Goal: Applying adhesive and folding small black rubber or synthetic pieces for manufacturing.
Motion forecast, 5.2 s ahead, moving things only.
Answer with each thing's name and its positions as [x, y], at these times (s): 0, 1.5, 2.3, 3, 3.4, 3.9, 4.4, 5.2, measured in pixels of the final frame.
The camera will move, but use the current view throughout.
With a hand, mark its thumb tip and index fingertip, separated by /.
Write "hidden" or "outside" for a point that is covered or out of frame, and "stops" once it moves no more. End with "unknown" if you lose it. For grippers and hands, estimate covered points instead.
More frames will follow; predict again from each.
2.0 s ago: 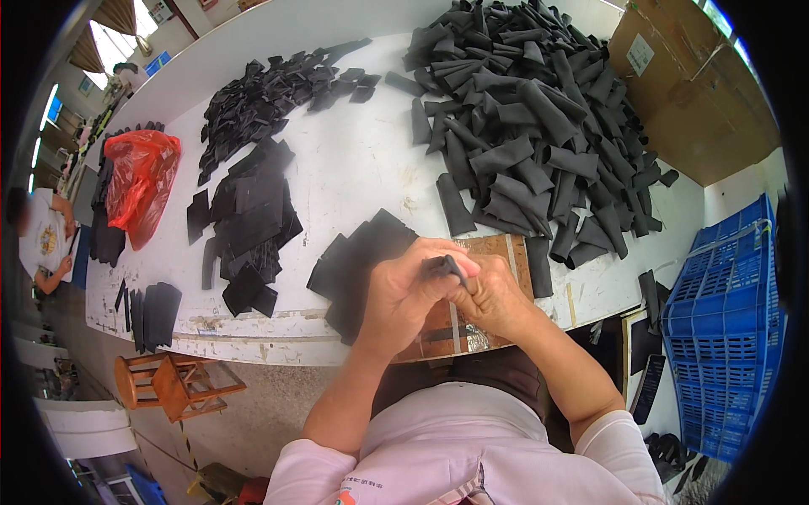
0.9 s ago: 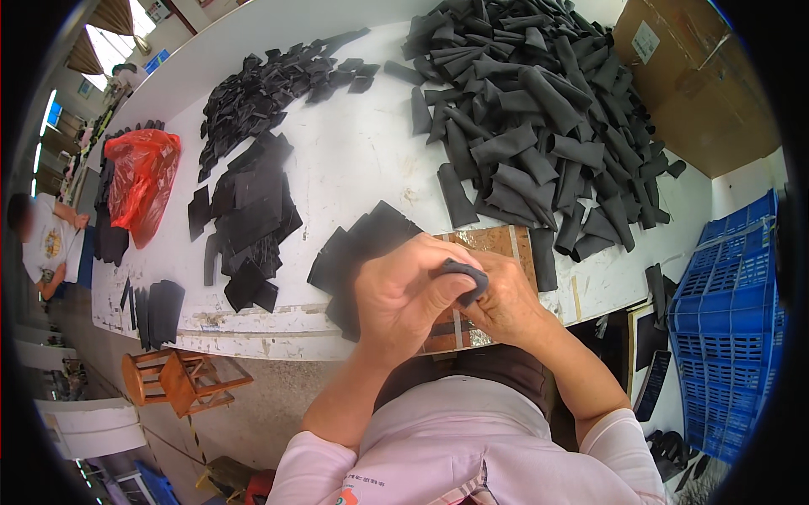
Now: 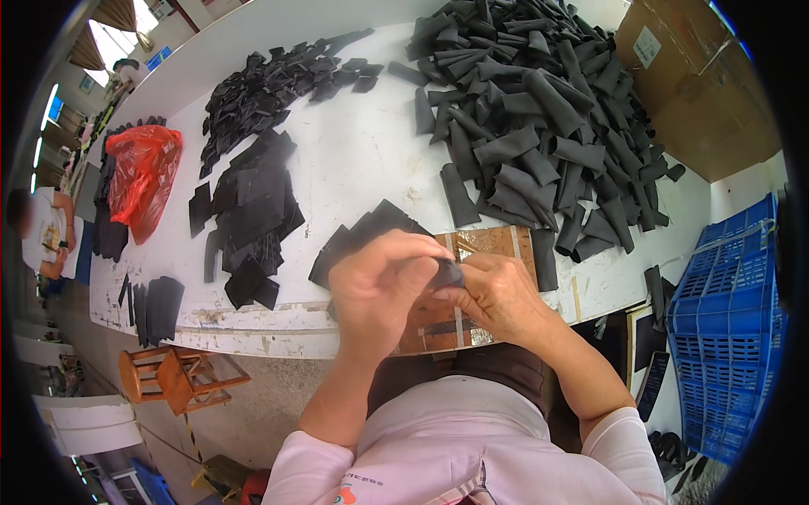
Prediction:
black fabric sleeve: hidden [446, 359] [452, 298] [431, 326] [448, 349] [417, 339] [443, 263] [445, 282]
left hand: [433, 262]/[437, 254] [388, 345]/[412, 325] [431, 332]/[427, 328] [417, 332]/[412, 310] [443, 357]/[438, 320] [365, 327]/[403, 310] [414, 251]/[434, 231] [426, 276]/[427, 260]
right hand: [442, 302]/[469, 294] [454, 354]/[461, 351] [438, 345]/[449, 324] [442, 337]/[441, 341] [464, 331]/[460, 335] [452, 276]/[459, 285] [455, 246]/[461, 270] [445, 262]/[446, 281]

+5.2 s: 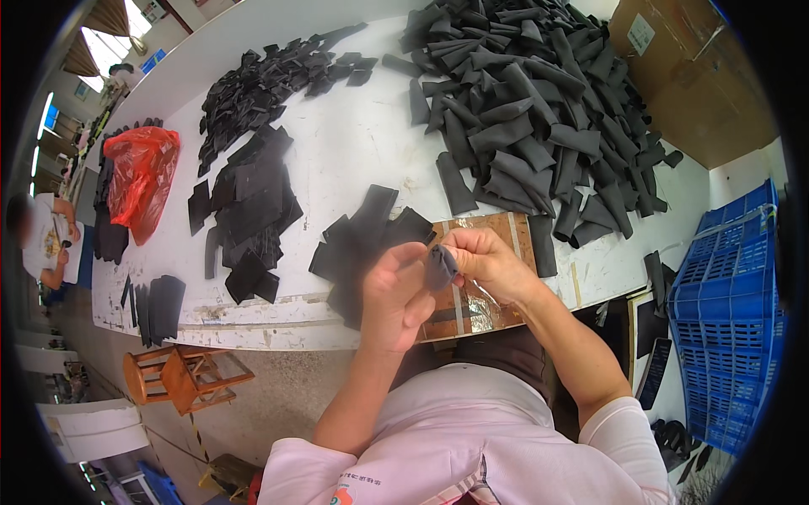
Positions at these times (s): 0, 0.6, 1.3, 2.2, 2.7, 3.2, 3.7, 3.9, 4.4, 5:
black fabric sleeve: [440, 268] [450, 251] [449, 249] [548, 91] hidden hidden hidden hidden hidden hidden
black fabric sleeve: [373, 215] [373, 215] [373, 215] [373, 215] [380, 195] [449, 305] [456, 309] [453, 305] [457, 297] [437, 301]
left hand: [421, 262]/[422, 247] [425, 255]/[416, 229] [463, 252]/[458, 243] [375, 185]/[372, 178] [365, 184]/[361, 181] [419, 295]/[406, 274] [428, 308]/[434, 307] [434, 314]/[434, 305] [449, 317]/[445, 307] [421, 327]/[418, 309]
right hand: [439, 248]/[441, 267] [455, 246]/[456, 238] [445, 276]/[454, 269] [505, 145]/[486, 196] [478, 298]/[483, 303] [439, 323]/[448, 311] [478, 321]/[475, 303] [451, 346]/[460, 308] [456, 324]/[465, 306] [451, 318]/[451, 308]

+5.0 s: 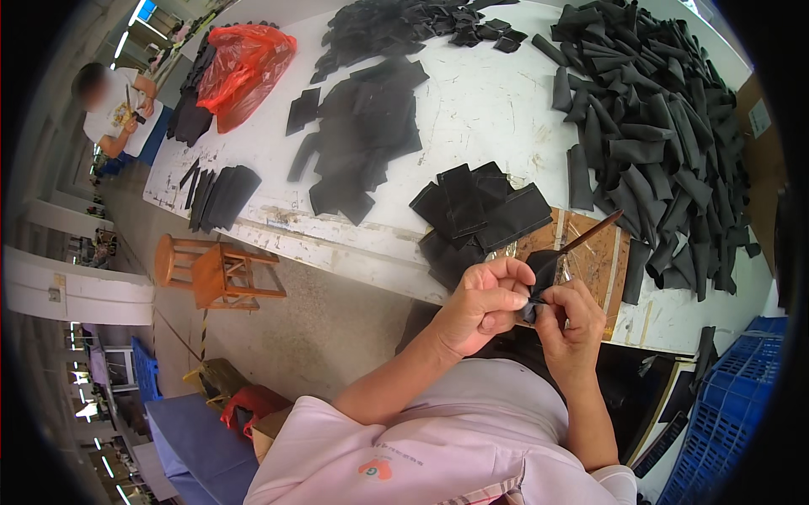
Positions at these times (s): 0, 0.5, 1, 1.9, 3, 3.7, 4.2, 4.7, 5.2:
black fabric sleeve: [537, 284] [532, 290] [563, 291] [561, 219] [566, 239] [584, 239] [577, 240] [544, 231] [694, 113]
left hand: [520, 303]/[522, 284] [519, 299]/[520, 275] [560, 285]/[563, 271] [531, 205]/[556, 189] [557, 230]/[562, 225] [604, 255]/[599, 247] [607, 241]/[594, 235] [543, 203]/[553, 199] [536, 201]/[529, 187]
right hand: [544, 306]/[550, 295] [553, 291]/[546, 303] [580, 291]/[580, 300] [582, 206]/[575, 234] [557, 262]/[576, 255] [558, 259]/[561, 255] [550, 263]/[556, 252] [545, 260]/[569, 262] [690, 128]/[639, 164]

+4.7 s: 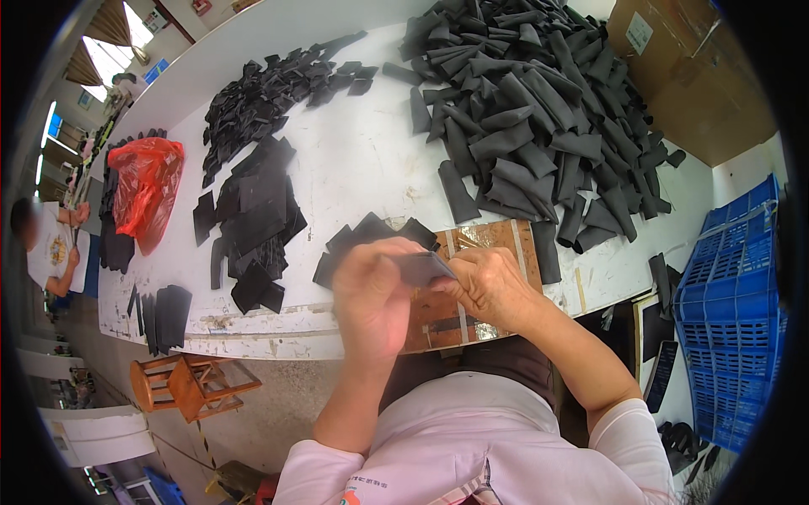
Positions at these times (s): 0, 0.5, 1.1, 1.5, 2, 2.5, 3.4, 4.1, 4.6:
black fabric sleeve: [421, 268] [541, 76] [550, 92] stops
black fabric sleeve: hidden hidden [388, 280] [439, 353] [439, 325] [431, 308] [428, 320] [448, 317] [440, 264]
left hand: [384, 263]/[395, 253] [410, 239]/[401, 227] [365, 288]/[366, 272] [384, 333]/[403, 314] [418, 340]/[422, 334] [428, 326]/[426, 320] [418, 330]/[411, 313] [427, 300]/[429, 294] [414, 269]/[430, 242]
right hand: [436, 289]/[461, 281] [521, 108]/[481, 171] [451, 324]/[465, 308] [447, 348]/[456, 343] [455, 309]/[461, 287] [447, 329]/[445, 318] [444, 322]/[445, 333] [457, 298]/[463, 300] [451, 247]/[460, 273]

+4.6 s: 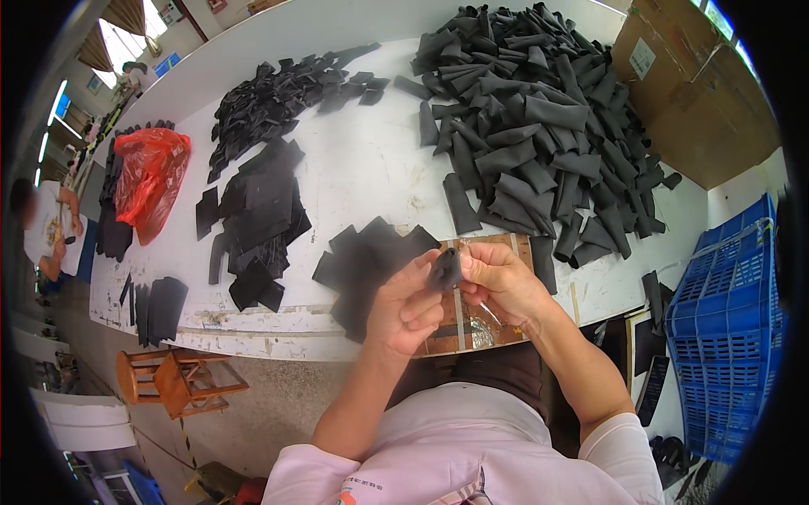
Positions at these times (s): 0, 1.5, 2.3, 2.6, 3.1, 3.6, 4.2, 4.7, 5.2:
black fabric sleeve: [445, 269] [459, 280] [462, 276] [424, 276] [447, 282] [452, 202] [454, 129] stops
black fabric sleeve: hidden hidden hidden hidden hidden hidden [364, 253] [420, 338] [438, 350]
left hand: [419, 272]/[437, 248] [473, 280]/[467, 262] [481, 272]/[475, 268] [367, 255]/[389, 253] [434, 264]/[431, 257] [416, 266]/[399, 251] [353, 260]/[353, 255] [380, 354]/[365, 324] [427, 364]/[427, 358]
right hand: [457, 252]/[463, 278] [450, 300]/[465, 281] [445, 295]/[458, 281] [444, 295]/[465, 276] [439, 300]/[461, 286] [511, 215]/[487, 220] [437, 330]/[435, 343] [428, 333]/[417, 338] [443, 354]/[447, 349]

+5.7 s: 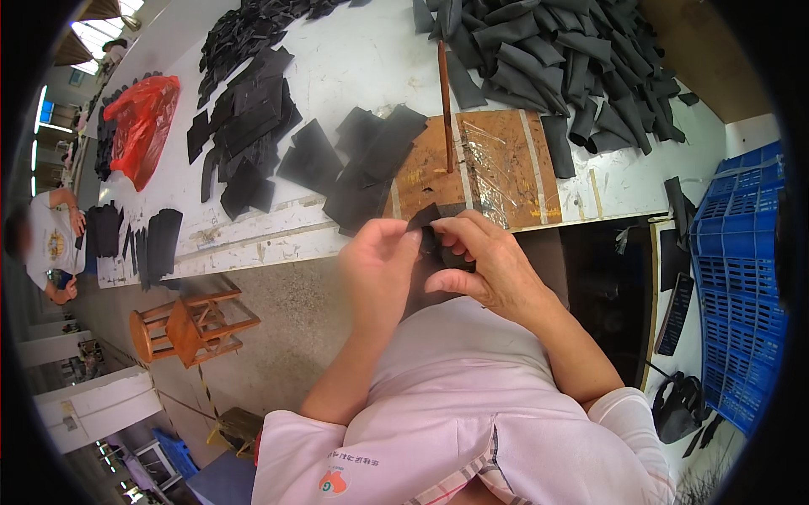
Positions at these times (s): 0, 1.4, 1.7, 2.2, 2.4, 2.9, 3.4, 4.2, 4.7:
black fabric sleeve: [432, 236] [447, 224] [450, 147] [452, 97] [452, 121] [436, 131] [421, 111] [447, 109] [425, 115]
left hand: [411, 230]/[410, 229] [450, 241]/[448, 202] [416, 131]/[416, 119] [411, 90]/[427, 68] [432, 118]/[421, 97] [409, 124]/[397, 109] [400, 106]/[405, 99] [443, 81]/[445, 66] [364, 85]/[386, 83]
right hand: [431, 275]/[443, 243] [466, 197]/[463, 208] [460, 106]/[469, 121] [453, 79]/[461, 109] [446, 102]/[448, 129] [441, 112]/[445, 136] [439, 143]/[470, 132] [445, 137]/[465, 134] [440, 151]/[466, 150]

